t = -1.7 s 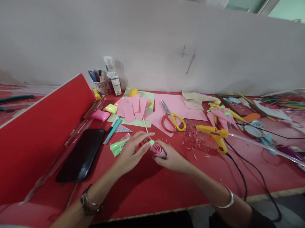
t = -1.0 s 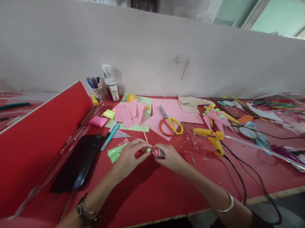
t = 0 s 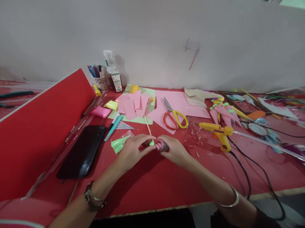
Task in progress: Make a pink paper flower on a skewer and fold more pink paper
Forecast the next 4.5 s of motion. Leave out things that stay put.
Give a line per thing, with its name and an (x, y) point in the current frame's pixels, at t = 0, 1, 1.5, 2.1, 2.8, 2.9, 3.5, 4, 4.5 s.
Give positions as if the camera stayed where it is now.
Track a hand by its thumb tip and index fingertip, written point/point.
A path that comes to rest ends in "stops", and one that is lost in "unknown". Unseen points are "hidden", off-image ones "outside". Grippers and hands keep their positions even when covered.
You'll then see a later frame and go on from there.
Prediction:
left hand: (155, 146)/(155, 141) (155, 145)/(147, 150) (153, 144)/(149, 145) (93, 141)/(79, 131) (84, 145)/(78, 134) (75, 153)/(71, 139) (76, 162)/(70, 146) (77, 162)/(71, 145) (73, 159)/(68, 145)

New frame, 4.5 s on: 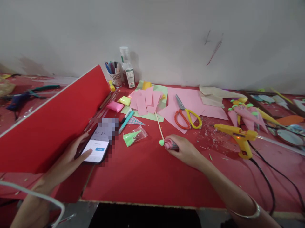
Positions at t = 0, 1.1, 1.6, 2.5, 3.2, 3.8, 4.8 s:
left hand: (91, 146)/(87, 134) (87, 135)/(93, 128) (88, 130)/(97, 123) (92, 127)/(102, 122) (103, 130)/(100, 118) (156, 153)/(157, 140) (93, 152)/(100, 148)

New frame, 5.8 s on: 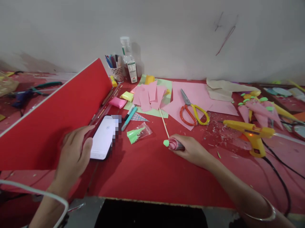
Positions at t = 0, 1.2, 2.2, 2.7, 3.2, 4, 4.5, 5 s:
left hand: (89, 137)/(95, 126) (96, 126)/(99, 114) (99, 120)/(105, 119) (98, 121)/(105, 121) (97, 120)/(104, 118) (95, 120)/(102, 125) (99, 121)/(105, 119) (99, 122)/(104, 127)

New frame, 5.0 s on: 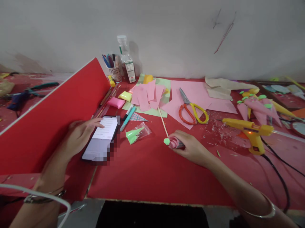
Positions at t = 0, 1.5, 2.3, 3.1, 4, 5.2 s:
pink checkered paper cone with green clay top: (175, 142) (175, 143) (171, 145) (171, 148) (172, 145) (173, 148)
left hand: (97, 122)/(102, 128) (100, 133)/(109, 134) (167, 146)/(166, 141) (173, 149)/(161, 147) (170, 148)/(167, 143) (166, 148)/(167, 143)
right hand: (170, 146)/(170, 144) (171, 147)/(170, 144) (172, 150)/(168, 145) stops

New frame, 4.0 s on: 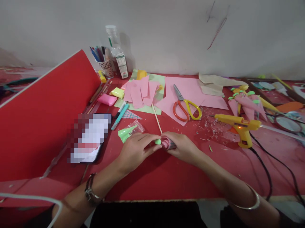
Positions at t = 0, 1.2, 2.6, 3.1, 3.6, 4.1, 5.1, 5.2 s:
pink checkered paper cone with green clay top: (166, 142) (167, 145) (166, 146) (166, 144) (168, 132) (171, 131) hidden hidden
clear plastic bag of green clay: (130, 131) (130, 131) (130, 131) (130, 131) (130, 131) (139, 129) (141, 132) (143, 131)
left hand: (163, 146)/(160, 140) (160, 146)/(161, 141) (163, 149)/(161, 141) (160, 144)/(161, 140) (145, 132)/(146, 121) (136, 131)/(139, 122) (142, 128)/(142, 125) (140, 128)/(142, 126)
right hand: (166, 148)/(161, 143) (166, 149)/(162, 145) (166, 149)/(163, 146) (161, 153)/(158, 142) (165, 137)/(166, 137) (168, 132)/(176, 136) (144, 129)/(145, 130) (145, 128)/(144, 128)

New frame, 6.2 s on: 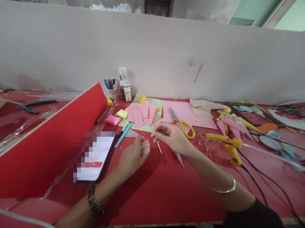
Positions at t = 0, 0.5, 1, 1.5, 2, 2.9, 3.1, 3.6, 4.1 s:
left hand: (145, 147)/(144, 143) (143, 147)/(142, 140) (144, 151)/(144, 139) (144, 152)/(146, 137) (145, 154)/(148, 139) stops
right hand: (153, 135)/(155, 135) (155, 134)/(153, 135) (171, 136)/(164, 135) (175, 138)/(171, 136) (177, 136)/(174, 138) (177, 137)/(174, 136) (178, 137)/(175, 141) stops

